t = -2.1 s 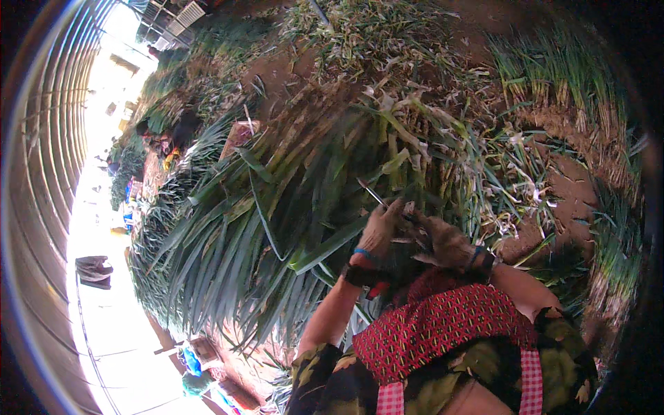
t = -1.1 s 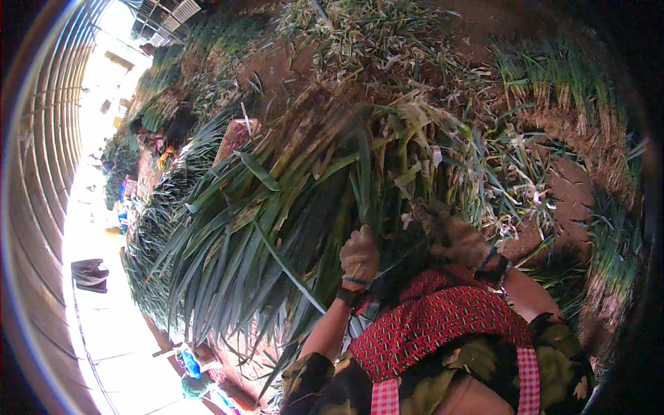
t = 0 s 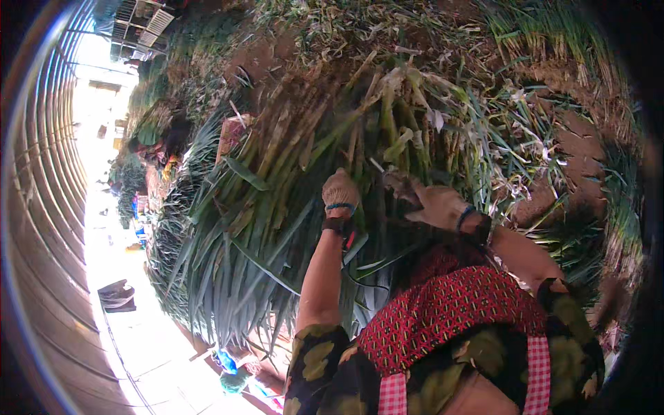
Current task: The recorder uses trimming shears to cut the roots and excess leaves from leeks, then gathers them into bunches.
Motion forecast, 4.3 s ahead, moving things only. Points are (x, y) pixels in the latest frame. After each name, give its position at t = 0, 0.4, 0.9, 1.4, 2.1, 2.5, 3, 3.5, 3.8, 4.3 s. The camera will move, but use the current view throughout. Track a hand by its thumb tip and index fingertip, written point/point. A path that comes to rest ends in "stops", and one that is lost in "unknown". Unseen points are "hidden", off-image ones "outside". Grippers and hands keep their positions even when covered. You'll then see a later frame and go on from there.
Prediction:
metal trimming tool: (398, 184) (396, 187) (400, 195) (393, 203) (383, 181) (422, 173) (401, 175) (405, 179) (452, 174) (424, 227)
slender white-stemmed leek: hidden (351, 170) (343, 205) (360, 228) (349, 234) (358, 236) (352, 232) (344, 249) (375, 257) (390, 251)
left hand: (350, 184)/(344, 179) (358, 180)/(340, 166) (349, 216)/(336, 195) (368, 235)/(356, 213) (356, 246)/(346, 225) (363, 246)/(351, 220) (356, 233)/(359, 224) (346, 256)/(345, 240) (377, 268)/(373, 251) (386, 243)/(374, 236)
right hand: (410, 223)/(416, 183) (413, 226)/(418, 182) (416, 234)/(420, 187) (416, 234)/(416, 190) (404, 210)/(407, 174) (434, 213)/(443, 171) (414, 203)/(420, 169) (418, 203)/(421, 163) (452, 200)/(465, 163) (451, 251)/(443, 215)

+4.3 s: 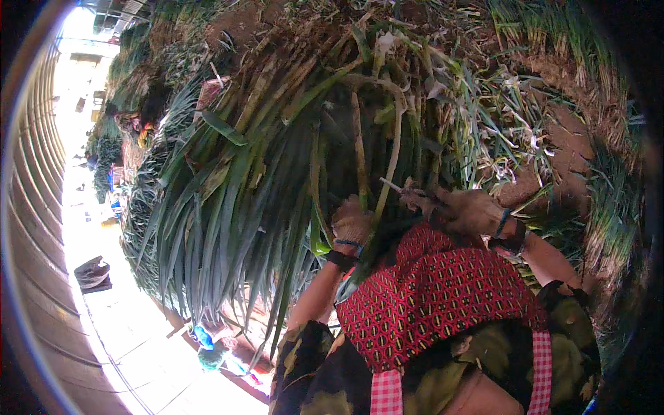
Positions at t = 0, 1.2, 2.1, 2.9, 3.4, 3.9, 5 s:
metal trimming tool: (415, 198) (395, 165) (387, 145) (401, 162) (385, 178) (388, 170) (386, 187)
leek with brownish sheath: (363, 202) (358, 173) (395, 194) (420, 196) stops
thick white-stemmed leek: hidden hidden hidden (334, 144) (334, 144) (334, 144) (325, 176)
left hand: (371, 215)/(358, 207) (371, 174)/(361, 172) (382, 194)/(374, 191) (314, 170)/(308, 160) (317, 173)/(310, 175) (286, 85)/(292, 72) (333, 191)/(307, 175)
right hand: (444, 225)/(436, 187) (417, 200)/(416, 153) (402, 176)/(405, 136) (416, 204)/(419, 156) (407, 215)/(400, 170) (403, 207)/(404, 162) (409, 225)/(405, 175)

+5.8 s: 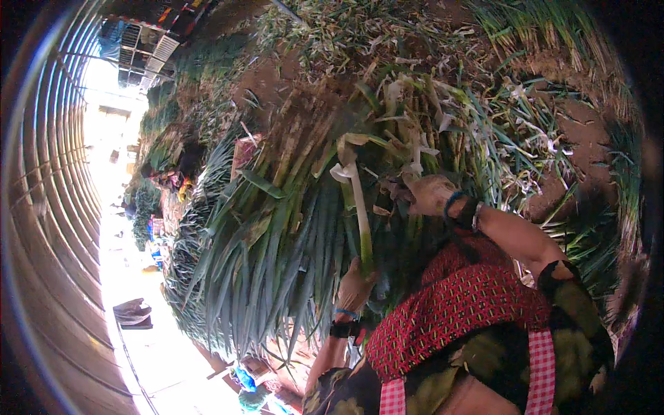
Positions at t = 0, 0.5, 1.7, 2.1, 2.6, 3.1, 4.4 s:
metal trimming tool: (397, 189) (404, 186) (396, 216) (396, 205) (374, 218) (377, 236) hidden
thick white-stemmed leek: (367, 261) (370, 279) (375, 223) stops
long leek with green leaves: hidden hidden (290, 196) (294, 199) (310, 209) (327, 208) hidden
left hand: (378, 272)/(365, 259) (383, 294)/(374, 277) (291, 206)/(272, 201) (308, 221)/(285, 211) (314, 231)/(304, 214) (325, 226)/(317, 209) (503, 191)/(504, 180)
right hand: (412, 209)/(409, 180) (422, 219)/(420, 179) (420, 249)/(411, 202) (417, 237)/(409, 190) (401, 249)/(388, 202) (405, 257)/(388, 209) (414, 219)/(429, 183)

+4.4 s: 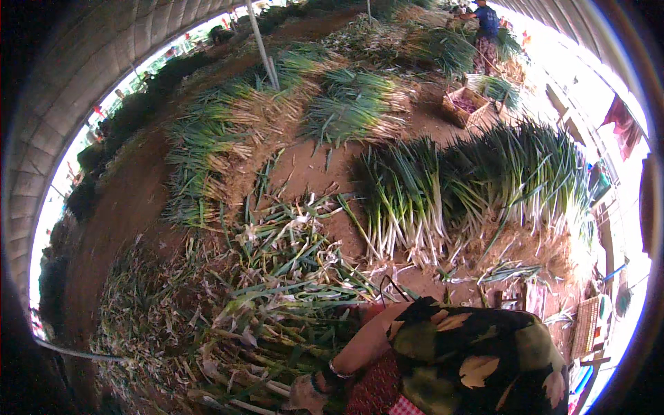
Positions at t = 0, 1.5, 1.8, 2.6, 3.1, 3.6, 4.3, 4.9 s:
left hand: (312, 325)/(305, 317) outside outside outside outside outside outside outside
right hand: outside/(288, 395) outside/(269, 408) outside/(258, 412) outside/(264, 407) outside outside outside outside/(281, 409)

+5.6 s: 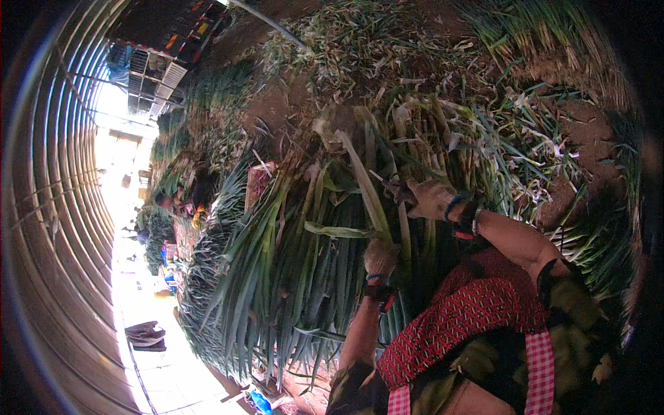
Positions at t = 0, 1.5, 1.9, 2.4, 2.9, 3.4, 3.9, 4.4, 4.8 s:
metal trimming tool: (398, 191) (407, 252) (404, 261) (429, 233) (403, 195) (394, 202) (409, 191) (424, 234) (425, 226)
long leek with green leaves: (386, 237) (395, 241) (395, 241) (395, 241) (400, 247) (393, 255) (400, 255) (404, 239) (404, 239)
thin leek with green leaves: (380, 237) (387, 245) (387, 245) (387, 245) (396, 250) (388, 259) (394, 258) (394, 245) (394, 245)
pale green-stemmed leek: (309, 216) (309, 239) (335, 245) (378, 246) (392, 252) (380, 264) (388, 262) (389, 250) (389, 250)
left hand: (398, 247)/(383, 237) (313, 255)/(298, 245) (346, 254)/(331, 250) (388, 253)/(373, 258) (405, 259)/(388, 262) (397, 269)/(382, 271) (408, 280)/(393, 276) (274, 228)/(256, 220) (277, 235)/(270, 225)
right hand: (410, 223)/(409, 183) (425, 275)/(413, 231) (425, 286)/(411, 245) (448, 256)/(432, 212) (425, 221)/(413, 187) (411, 220)/(405, 192) (422, 219)/(419, 176) (437, 262)/(430, 216) (435, 255)/(430, 206)

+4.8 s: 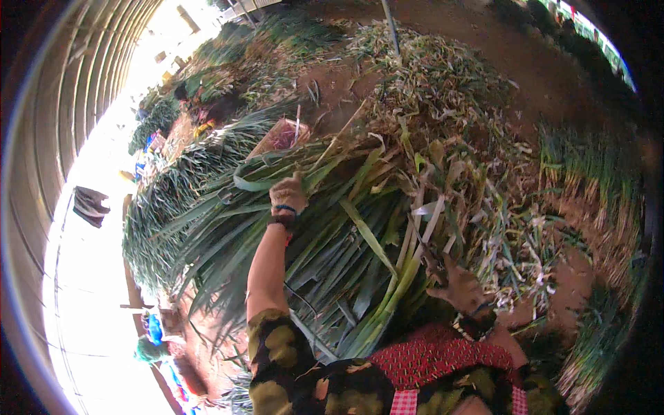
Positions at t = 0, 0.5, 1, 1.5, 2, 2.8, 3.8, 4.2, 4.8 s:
metal trimming tool: (435, 267) (407, 279) (408, 265) (424, 252) (418, 264) (415, 264) (422, 224) (422, 260) (414, 279)
leek with loose outer leaves: (306, 176) (348, 235) (364, 241) (398, 241) hidden hidden (388, 268) (398, 270) (393, 275)
unpeeled green leek: hidden hidden (374, 221) (437, 221) (437, 221) (437, 221) (437, 221) (437, 221) (417, 243)
left hand: (297, 192)/(297, 179) (343, 255)/(334, 237) (342, 249)/(337, 239) (372, 218)/(375, 218) (396, 245)/(387, 237) (394, 265)/(391, 256) (385, 275)/(382, 266) (387, 283)/(382, 268) (375, 256)/(365, 250)
right hand: (429, 295)/(447, 254) (408, 309)/(417, 268) (414, 295)/(424, 255) (422, 282)/(437, 251) (417, 290)/(430, 257) (417, 289)/(432, 261) (422, 246)/(437, 223) (426, 286)/(438, 253) (418, 307)/(428, 270)

